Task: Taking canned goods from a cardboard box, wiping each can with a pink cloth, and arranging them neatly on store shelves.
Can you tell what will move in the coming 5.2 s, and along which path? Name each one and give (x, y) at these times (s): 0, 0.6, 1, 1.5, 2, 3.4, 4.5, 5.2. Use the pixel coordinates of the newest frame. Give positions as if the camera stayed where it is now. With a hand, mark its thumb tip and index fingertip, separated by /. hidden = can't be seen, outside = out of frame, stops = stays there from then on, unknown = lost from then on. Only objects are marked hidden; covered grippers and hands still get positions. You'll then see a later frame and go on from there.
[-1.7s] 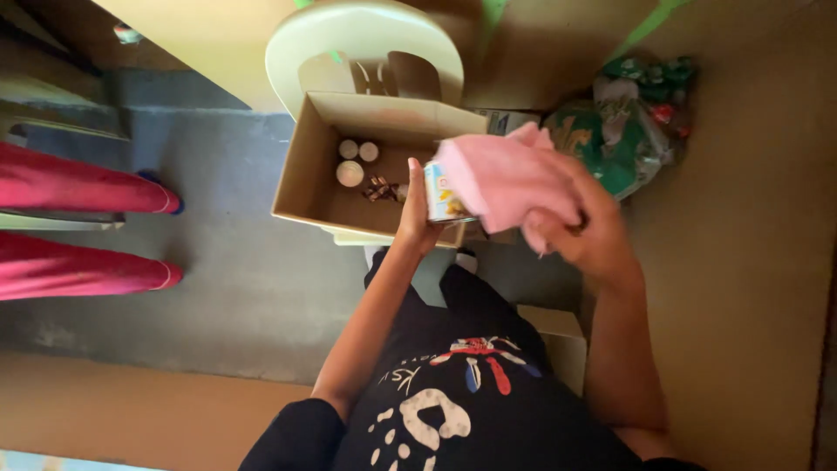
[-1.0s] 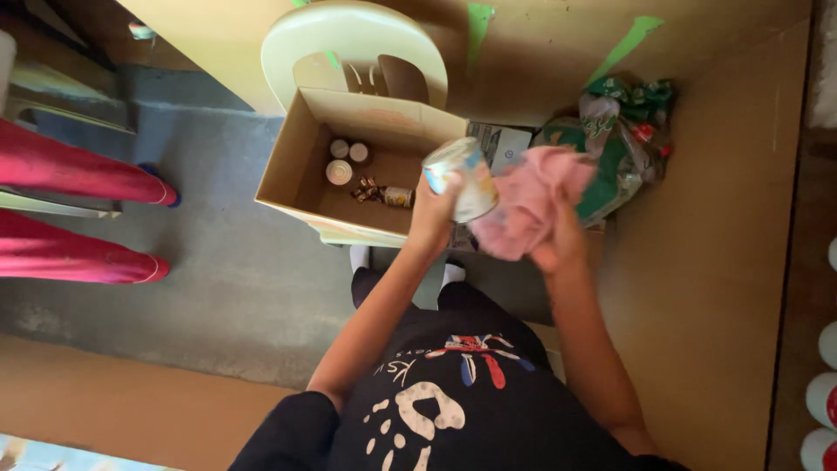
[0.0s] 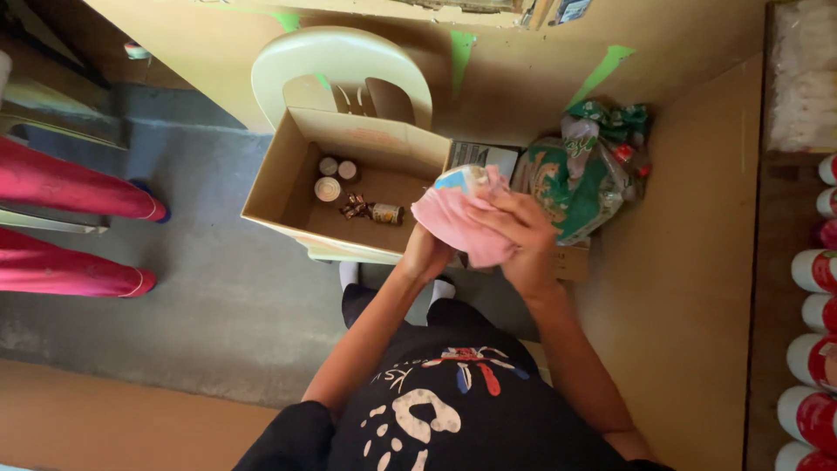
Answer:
pink cloth: (464, 225) (478, 198) (545, 149) (493, 204) (491, 222) (423, 182) stops
blue and white Doreen milk can: (464, 190) (465, 229) (461, 213) (446, 194) (451, 193) (410, 51) hidden hidden
left hand: (430, 197)/(466, 190) (462, 209)/(475, 200) (448, 215)/(472, 189) (441, 190)/(446, 169) (473, 218)/(429, 163) (407, 87)/(367, 2) outside outside
right hand: (485, 230)/(475, 206) (474, 247)/(457, 171) (552, 154)/(535, 132) (475, 235)/(476, 225) (487, 199)/(477, 188) (398, 112)/(453, 8) unknown

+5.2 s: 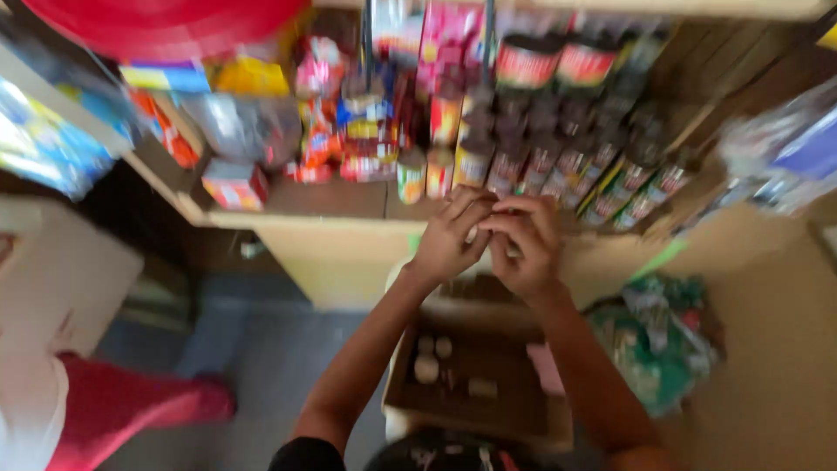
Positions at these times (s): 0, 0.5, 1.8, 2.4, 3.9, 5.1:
pink cloth: (545, 368) (545, 368) (545, 368) (573, 368) (798, 396) outside
blue and white Doreen milk can: (426, 369) (426, 369) (451, 362) (530, 384) (709, 379) (695, 406)
left hand: (488, 227)/(494, 208) (446, 392)/(448, 387) (428, 338)/(423, 334) (499, 350)/(540, 355) (732, 416)/(675, 335) (677, 398)/(684, 365)
right hand: (501, 225)/(489, 222) (452, 373)/(445, 370) (463, 359)/(456, 352) (559, 385)/(562, 356) (753, 389)/(724, 361) (724, 435)/(748, 445)

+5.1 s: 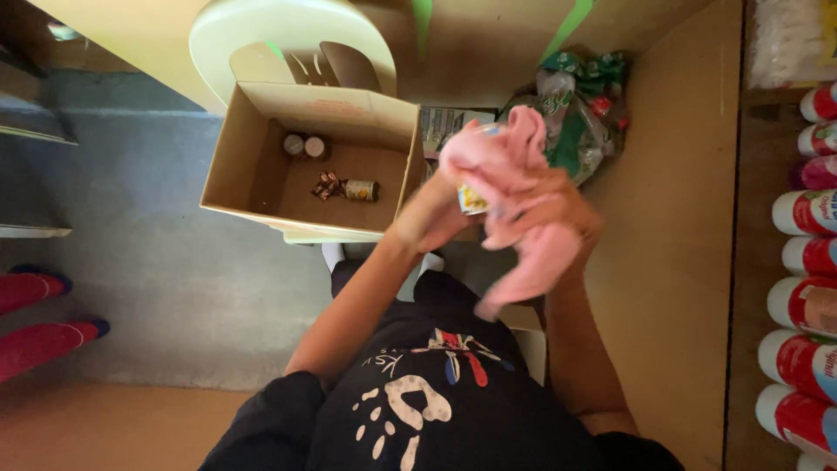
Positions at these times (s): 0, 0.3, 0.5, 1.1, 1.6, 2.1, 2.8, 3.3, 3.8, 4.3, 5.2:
pink cloth: (513, 190) (476, 174) (465, 228) (430, 126) (412, 131) stops
blue and white Doreen milk can: (476, 177) (446, 157) (431, 147) (364, 174) (376, 138) outside hidden hidden hidden hidden hidden
left hand: (451, 166)/(490, 132) (444, 154)/(455, 129) (407, 144)/(418, 132) (357, 171)/(342, 162) (342, 127)/(349, 105) outside unknown
right hand: (487, 204)/(504, 211) (481, 200)/(480, 186) (474, 187)/(478, 170) (398, 198)/(388, 143) (420, 124)/(424, 89) outside unknown

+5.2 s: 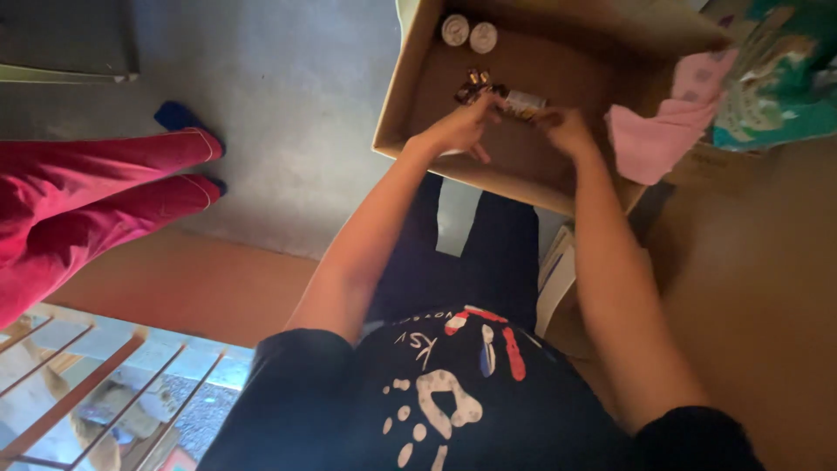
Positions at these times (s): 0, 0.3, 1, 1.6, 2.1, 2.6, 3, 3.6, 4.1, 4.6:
pink cloth: (667, 124) (667, 124) (667, 124) (648, 153) (777, 158) (836, 159) (831, 163) (773, 224) (783, 191) (784, 157)
small green and white Young's Town can: (526, 106) (538, 100) (525, 61) (628, 152) (798, 212) outside outside outside outside outside
left hand: (475, 136)/(503, 107) (505, 119)/(522, 101) (491, 53)/(477, 50) (560, 91)/(604, 93) (666, 102)/(732, 87) (773, 184)/(720, 92) (764, 183)/(713, 127) (725, 186)/(719, 120) (755, 190)/(766, 140) (711, 212)/(695, 153)
right hand: (538, 127)/(537, 121) (549, 114)/(557, 98) (508, 110)/(519, 83) (645, 162)/(667, 130) (696, 206)/(776, 123) outside/(827, 113) (804, 168)/(786, 133) (756, 233)/(783, 213) (767, 178)/(736, 139) (704, 210)/(758, 156)

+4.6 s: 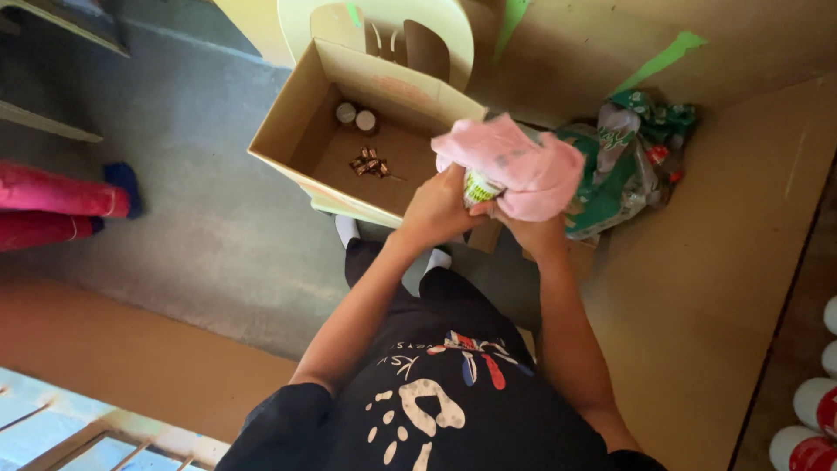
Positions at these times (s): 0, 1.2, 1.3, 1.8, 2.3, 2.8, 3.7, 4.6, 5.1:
pink cloth: (517, 164) (449, 182) (449, 182) (449, 182) (449, 182) (449, 182) (449, 182) (449, 182) (467, 166)
small green and white Young's Town can: (481, 187) (456, 92) (471, 60) hidden hidden hidden hidden hidden hidden
small red sardine can: (366, 122) (366, 122) (366, 122) (366, 122) (366, 122) (366, 122) (366, 122) (407, 127) (387, 149)
left hand: (485, 212)/(469, 162) (458, 106)/(449, 40) (475, 91)/outside unknown
right hand: (478, 207)/(506, 166) (457, 134)/(482, 62) (466, 113)/(504, 30) unknown

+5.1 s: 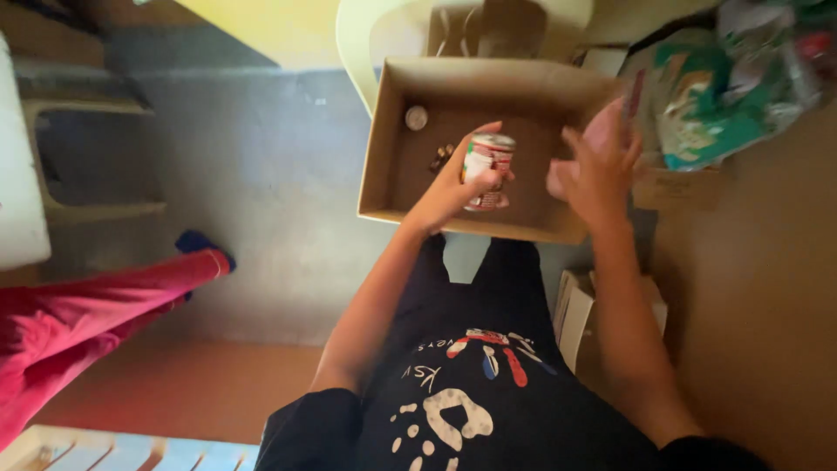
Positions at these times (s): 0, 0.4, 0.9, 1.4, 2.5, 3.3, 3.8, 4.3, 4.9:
pink cloth: (595, 144) (719, 219) outside outside outside outside outside hidden hidden
small red sardine can: (488, 170) (784, 406) hidden hidden hidden hidden hidden hidden hidden
left hand: (498, 175)/(498, 125) (522, 143)/(536, 121) (611, 153)/(657, 150) (672, 151)/(667, 118) (703, 167)/(649, 103) (673, 189)/(692, 117) (785, 135)/(833, 40) unknown
right hand: (554, 168)/(567, 135) (710, 187)/(738, 135) (661, 217)/(675, 184) (704, 213)/(754, 145) (785, 173)/(791, 128) (713, 188)/(732, 146) outside unknown

